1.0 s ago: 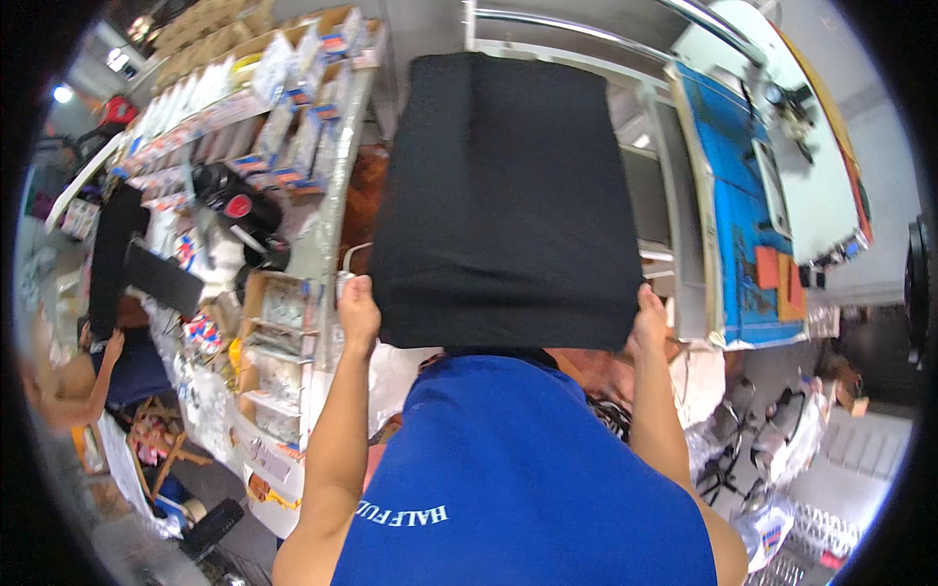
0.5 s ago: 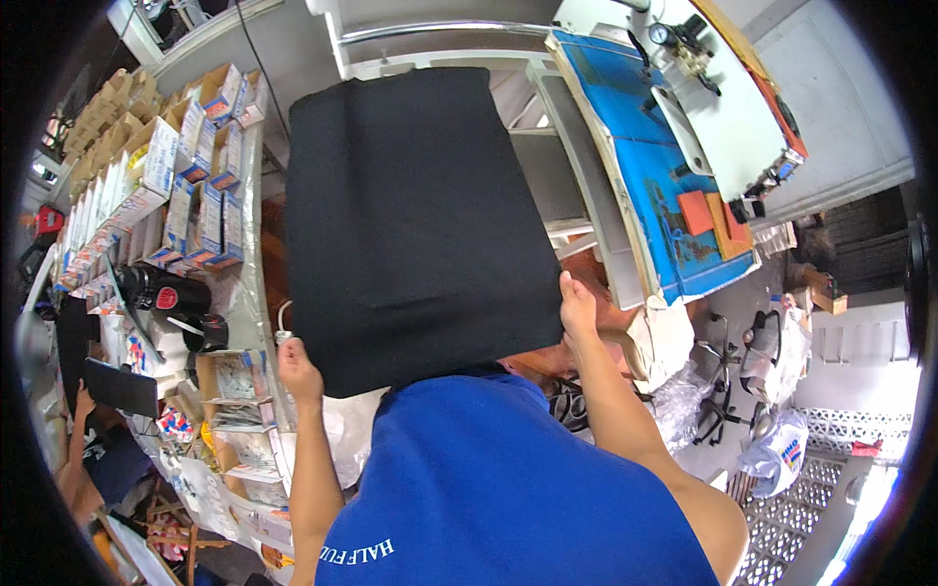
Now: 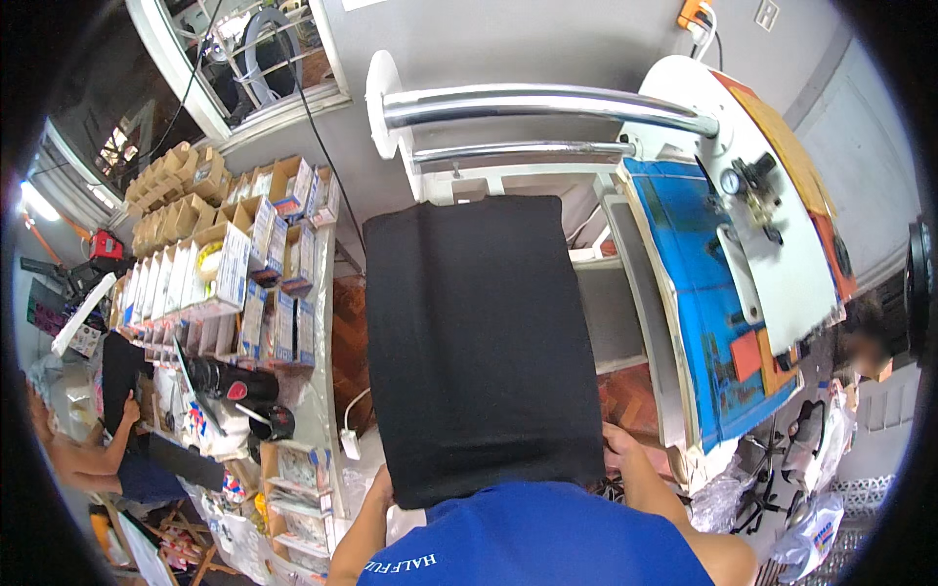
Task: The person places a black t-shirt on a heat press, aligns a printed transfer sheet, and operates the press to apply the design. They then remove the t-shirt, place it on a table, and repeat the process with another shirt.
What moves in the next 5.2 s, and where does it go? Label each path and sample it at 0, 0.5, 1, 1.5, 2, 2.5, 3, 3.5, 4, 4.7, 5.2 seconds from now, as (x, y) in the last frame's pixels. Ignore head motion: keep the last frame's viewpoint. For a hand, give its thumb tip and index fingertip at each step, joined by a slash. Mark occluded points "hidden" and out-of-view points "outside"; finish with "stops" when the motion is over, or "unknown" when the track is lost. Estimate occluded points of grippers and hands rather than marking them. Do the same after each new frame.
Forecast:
left hand: (399, 450)/(413, 451) (327, 261)/(344, 259) (359, 255)/(368, 260) (346, 242)/(346, 251) (407, 249)/(398, 228) (413, 397)/(387, 363) (374, 463)/(381, 461) (364, 464)/(375, 459) (439, 464)/(427, 440) (330, 551)/(316, 550) outside
right hand: (595, 412)/(576, 419) (590, 234)/(581, 236) (554, 235)/(549, 236) (584, 224)/(590, 229) (516, 235)/(529, 207) (562, 354)/(587, 321) (622, 418)/(614, 421) (616, 413)/(604, 416) (564, 430)/(583, 403) (495, 473)/(487, 473) (650, 297)/(650, 274)

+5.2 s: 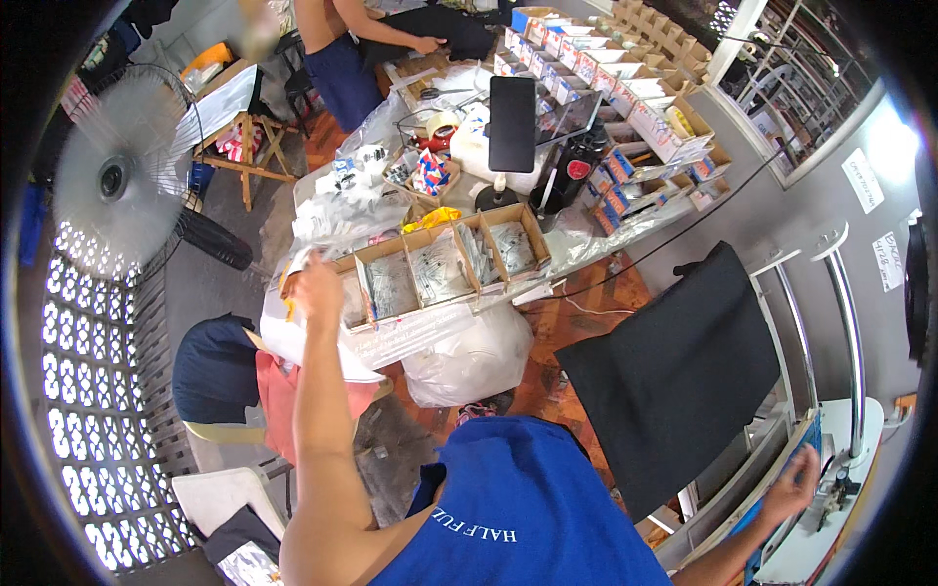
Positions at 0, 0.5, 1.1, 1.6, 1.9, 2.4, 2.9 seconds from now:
printed transfer sheet: (300, 319) (222, 312) (749, 332) (770, 397) (736, 363) (703, 380) (703, 392)
black-handled scissors: hidden hidden hidden hidden (745, 571) (622, 519) (639, 501)
left hand: (327, 265)/(313, 257) (377, 250)/(380, 244) (767, 240)/(768, 230) (778, 374)/(782, 363) (750, 279)/(745, 264) (670, 391)/(695, 372) (660, 471)/(681, 466)

